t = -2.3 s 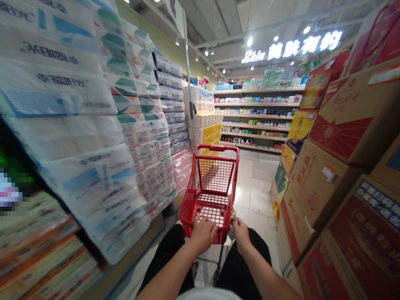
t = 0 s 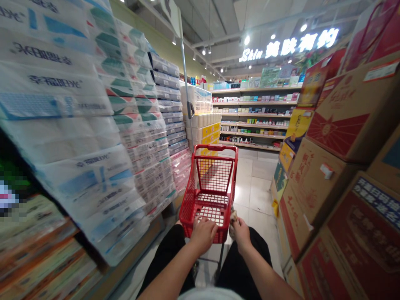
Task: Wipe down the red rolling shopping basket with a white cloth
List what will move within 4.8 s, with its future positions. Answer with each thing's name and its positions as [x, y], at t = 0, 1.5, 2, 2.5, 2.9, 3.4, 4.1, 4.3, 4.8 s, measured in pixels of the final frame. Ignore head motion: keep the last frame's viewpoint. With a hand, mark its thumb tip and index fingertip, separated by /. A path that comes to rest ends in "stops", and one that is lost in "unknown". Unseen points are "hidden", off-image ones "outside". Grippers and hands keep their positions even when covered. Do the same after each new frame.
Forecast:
white patterned cloth: hidden [233, 221] [233, 222] [233, 222] [233, 219] [234, 218] [234, 216] [234, 215] [230, 212]

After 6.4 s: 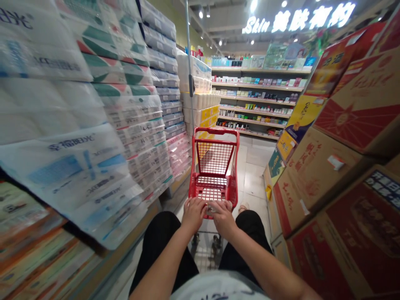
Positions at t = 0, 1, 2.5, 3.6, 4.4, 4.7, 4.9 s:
red rolling shopping basket: [214, 173] [217, 173] [221, 169] [226, 169] stops
white patterned cloth: [212, 209] hidden [212, 208] [216, 208] [216, 209] [220, 213] [216, 210]
left hand: [205, 206]/[208, 202] [198, 206]/[206, 199] [198, 204]/[207, 191] stops

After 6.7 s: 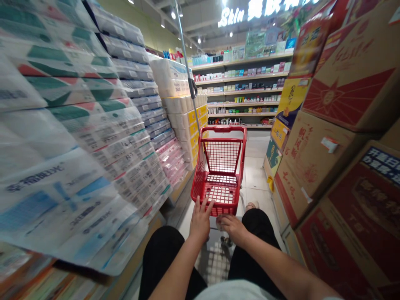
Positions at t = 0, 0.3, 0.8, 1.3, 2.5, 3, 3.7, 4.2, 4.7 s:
red rolling shopping basket: [219, 172] [219, 173] [218, 172] [219, 173] [229, 172] [225, 171] [217, 174] [224, 175] [232, 175]
white patterned cloth: [221, 222] [222, 220] [224, 216] [220, 211] [215, 213] [210, 211] [211, 209] [208, 216] [207, 222]
left hand: [203, 216]/[213, 200] [201, 215]/[211, 199] [200, 216]/[209, 200] [200, 215]/[210, 200] [198, 210]/[206, 195] [195, 209]/[202, 193] [192, 211]/[201, 194] [195, 208]/[199, 193] [205, 205]/[204, 200]
right hand: [220, 226]/[215, 224] [220, 223]/[216, 222] [221, 222]/[218, 223] [226, 208]/[220, 204] [223, 214]/[215, 207] [217, 211]/[211, 204] [217, 206]/[212, 203] [215, 214]/[208, 208] [208, 220]/[202, 203]

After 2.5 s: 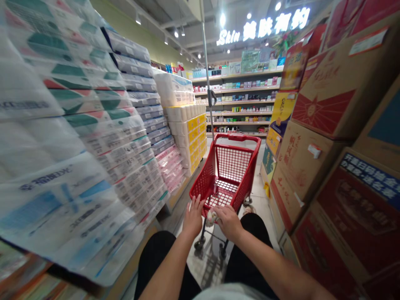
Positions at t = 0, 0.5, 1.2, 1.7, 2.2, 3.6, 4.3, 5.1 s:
red rolling shopping basket: [226, 178] [222, 176] [214, 179] [221, 180] [228, 180] [230, 174] stops
white patterned cloth: [212, 217] [207, 215] [208, 213] [205, 219] [204, 225] hidden [203, 211] [203, 208]
left hand: [196, 214]/[204, 200] [193, 213]/[200, 198] [190, 216]/[199, 199] [192, 213]/[197, 198] [202, 209]/[201, 204] unknown
right hand: [219, 217]/[212, 210] [214, 215]/[208, 208] [214, 210]/[210, 207] [211, 217]/[205, 211] [205, 224]/[200, 206] [196, 199]/[193, 192] [211, 208]/[207, 202] [209, 204]/[205, 197]

